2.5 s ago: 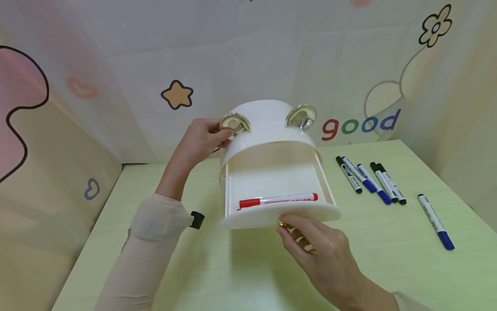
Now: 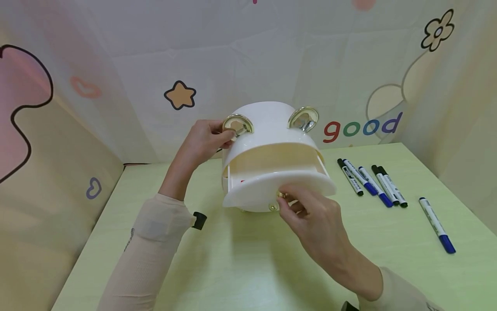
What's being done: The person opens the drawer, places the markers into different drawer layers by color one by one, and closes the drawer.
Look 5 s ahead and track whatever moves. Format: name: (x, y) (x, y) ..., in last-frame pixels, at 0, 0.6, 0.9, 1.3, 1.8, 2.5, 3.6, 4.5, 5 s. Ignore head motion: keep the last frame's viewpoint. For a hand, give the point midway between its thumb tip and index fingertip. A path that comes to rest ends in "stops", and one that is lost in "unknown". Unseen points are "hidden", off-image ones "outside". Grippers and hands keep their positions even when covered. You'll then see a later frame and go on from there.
white arched drawer with gold knob: (277, 183) (277, 178) (276, 176) (276, 173) (275, 170) (274, 165) (274, 162) stops
right hand: (280, 197) (278, 189) (278, 187) (276, 184) (274, 178) (273, 173) (272, 168) stops

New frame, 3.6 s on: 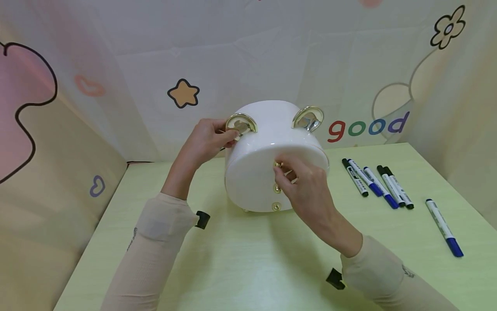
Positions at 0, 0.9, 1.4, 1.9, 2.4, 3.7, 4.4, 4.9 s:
right hand: (276, 168) (276, 167) (277, 167) (277, 168) (283, 176) (275, 187) (276, 194) (278, 203)

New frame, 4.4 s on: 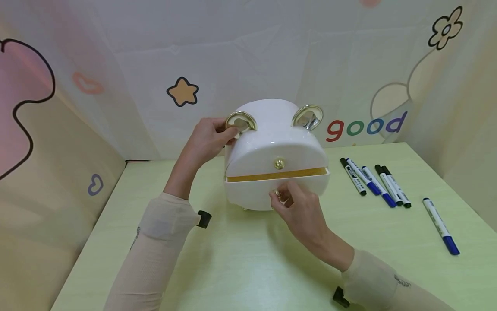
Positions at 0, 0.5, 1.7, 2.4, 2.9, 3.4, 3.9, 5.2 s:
white rectangular drawer with gold knob: (276, 187) (278, 193) (281, 203) (283, 208) stops
right hand: (275, 193) (277, 202) (282, 222) (285, 232) (286, 238) (285, 239) (284, 239) (349, 227)

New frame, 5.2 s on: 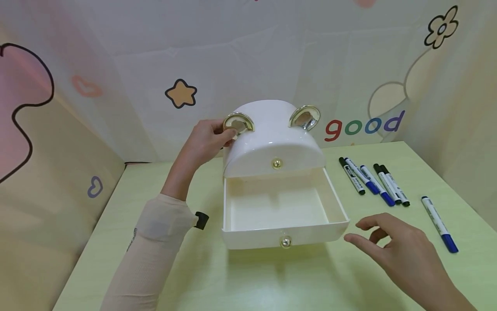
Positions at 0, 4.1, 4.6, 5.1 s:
white marker with blue cap: (440, 224) hidden hidden (438, 178)

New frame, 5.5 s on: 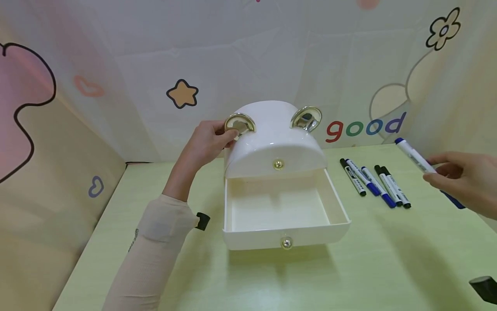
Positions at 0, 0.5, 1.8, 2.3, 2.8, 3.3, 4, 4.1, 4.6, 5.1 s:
white marker with blue cap: (429, 173) (396, 168) (330, 183) (307, 188) (291, 194) (277, 210) (270, 230) hidden hidden hidden
right hand: (415, 171) (390, 173) (332, 186) (310, 191) (296, 196) (282, 209) (281, 213) (282, 213) (286, 207) (311, 188)

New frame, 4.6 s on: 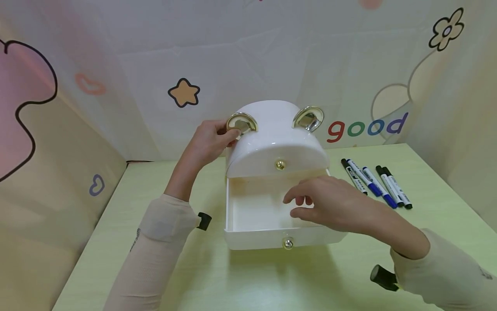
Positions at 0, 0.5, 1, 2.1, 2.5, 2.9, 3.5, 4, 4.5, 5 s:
right hand: (288, 207) (313, 188) (344, 173) (377, 165) (382, 165) (382, 165) (378, 170) (375, 173) (373, 176) (372, 178)

